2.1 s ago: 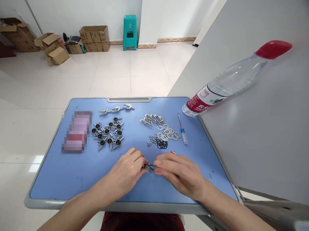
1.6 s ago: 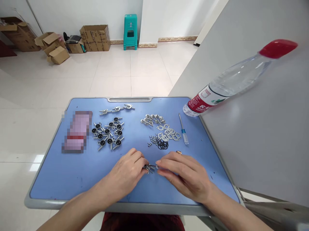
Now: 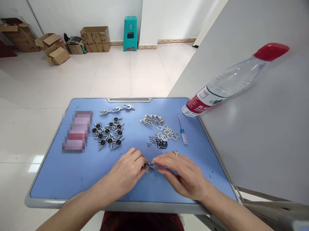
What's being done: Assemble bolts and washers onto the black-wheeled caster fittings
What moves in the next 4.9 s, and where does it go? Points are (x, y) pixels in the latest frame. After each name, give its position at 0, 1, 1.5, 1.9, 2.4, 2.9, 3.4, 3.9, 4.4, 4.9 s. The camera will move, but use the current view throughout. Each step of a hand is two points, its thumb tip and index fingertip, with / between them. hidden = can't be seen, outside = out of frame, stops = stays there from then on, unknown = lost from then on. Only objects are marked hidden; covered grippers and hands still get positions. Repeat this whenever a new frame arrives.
small screwdriver with clear purple handle: (157, 166) (160, 165) (166, 163) (164, 163) (161, 162) (158, 165) (167, 159) (179, 157) (177, 160) (174, 161)
left hand: (145, 167)/(145, 169) (147, 167)/(146, 168) (146, 167)/(147, 166) (146, 167)/(146, 167) (146, 167)/(146, 166) (146, 166)/(145, 169) (150, 171)/(148, 164) (143, 168)/(156, 168) (149, 170)/(151, 170) (150, 169)/(151, 172)
right hand: (162, 167)/(154, 162) (165, 170)/(152, 158) (166, 164)/(165, 161) (163, 165)/(162, 163) (161, 164)/(158, 161) (163, 166)/(154, 162) (172, 159)/(166, 154) (183, 154)/(180, 149) (181, 156)/(174, 151) (180, 160)/(171, 155)

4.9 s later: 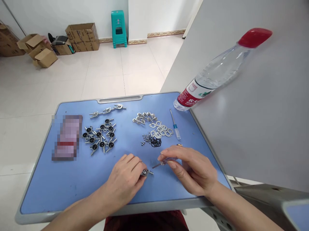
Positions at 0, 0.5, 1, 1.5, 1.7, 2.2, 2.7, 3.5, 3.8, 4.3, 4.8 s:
small screwdriver with clear purple handle: (164, 162) (151, 172) (150, 172) (148, 174) (148, 174) (159, 165) hidden hidden hidden hidden hidden
right hand: (170, 160)/(160, 156) (153, 174)/(146, 172) (154, 174)/(143, 169) (147, 181)/(135, 180) (151, 173)/(135, 171) (170, 161)/(157, 158) (152, 171)/(155, 173) (152, 168)/(156, 174) (152, 168)/(156, 174) (152, 169)/(156, 174) (152, 169)/(153, 172)

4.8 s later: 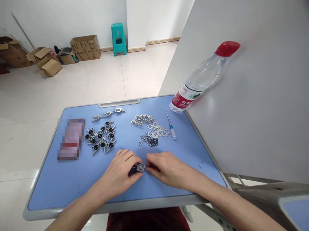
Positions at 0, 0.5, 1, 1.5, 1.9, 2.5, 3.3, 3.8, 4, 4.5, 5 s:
small screwdriver with clear purple handle: hidden hidden hidden hidden hidden hidden (156, 167) (156, 156) (156, 151) (147, 165) (143, 167)
right hand: (149, 167)/(150, 170) (149, 167)/(150, 170) (151, 153)/(152, 156) (149, 143)/(149, 143) (150, 145)/(147, 147) (144, 164)/(142, 168) (148, 164)/(142, 164) (149, 153)/(149, 163) (153, 149)/(148, 151) (147, 168)/(136, 163) (142, 170)/(129, 164)

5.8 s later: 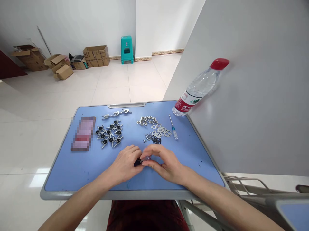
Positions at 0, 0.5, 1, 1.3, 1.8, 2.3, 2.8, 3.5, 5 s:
small screwdriver with clear purple handle: (148, 157) (151, 156) (155, 154) (155, 155) (149, 154) (150, 154) (150, 154) (151, 156) (152, 152)
left hand: (143, 161)/(141, 164) (142, 161)/(140, 163) (141, 162)/(144, 162) (141, 162)/(144, 162) (142, 161)/(144, 161) (142, 161)/(143, 162) (142, 160)/(143, 162) (144, 161)/(144, 163) (143, 160)/(147, 161)
right hand: (146, 161)/(139, 154) (147, 161)/(138, 160) (157, 155)/(152, 156) (156, 156)/(151, 158) (151, 157)/(145, 154) (151, 155)/(147, 151) (147, 156)/(147, 154) (150, 155)/(148, 154) (151, 152)/(145, 147)

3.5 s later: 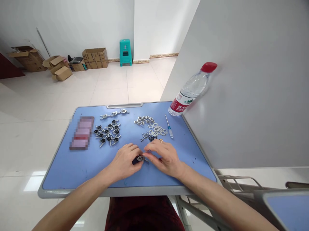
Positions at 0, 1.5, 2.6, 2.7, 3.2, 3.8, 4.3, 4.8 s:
small screwdriver with clear purple handle: (147, 152) (148, 149) (147, 148) (148, 147) (152, 145) (155, 143) (151, 145) (149, 147)
left hand: (141, 159)/(141, 160) (140, 158)/(143, 159) (141, 158)/(144, 158) stops
right hand: (146, 151)/(144, 151) (147, 149)/(142, 144) (149, 151)/(140, 145) (148, 149)/(142, 146) (148, 144)/(151, 142) (153, 141)/(154, 138) (151, 146)/(147, 142) (150, 150)/(143, 145)

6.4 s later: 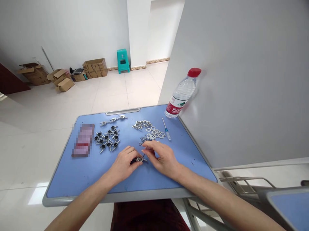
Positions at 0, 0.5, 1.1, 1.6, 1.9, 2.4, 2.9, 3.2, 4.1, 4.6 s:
right hand: (145, 149)/(142, 149) (146, 150)/(142, 148) (146, 152)/(139, 147) (146, 151)/(140, 150) (147, 150)/(140, 150) (147, 151)/(138, 146) (150, 148)/(144, 147) (145, 155)/(139, 155) (141, 158)/(130, 159) (139, 156)/(134, 159)

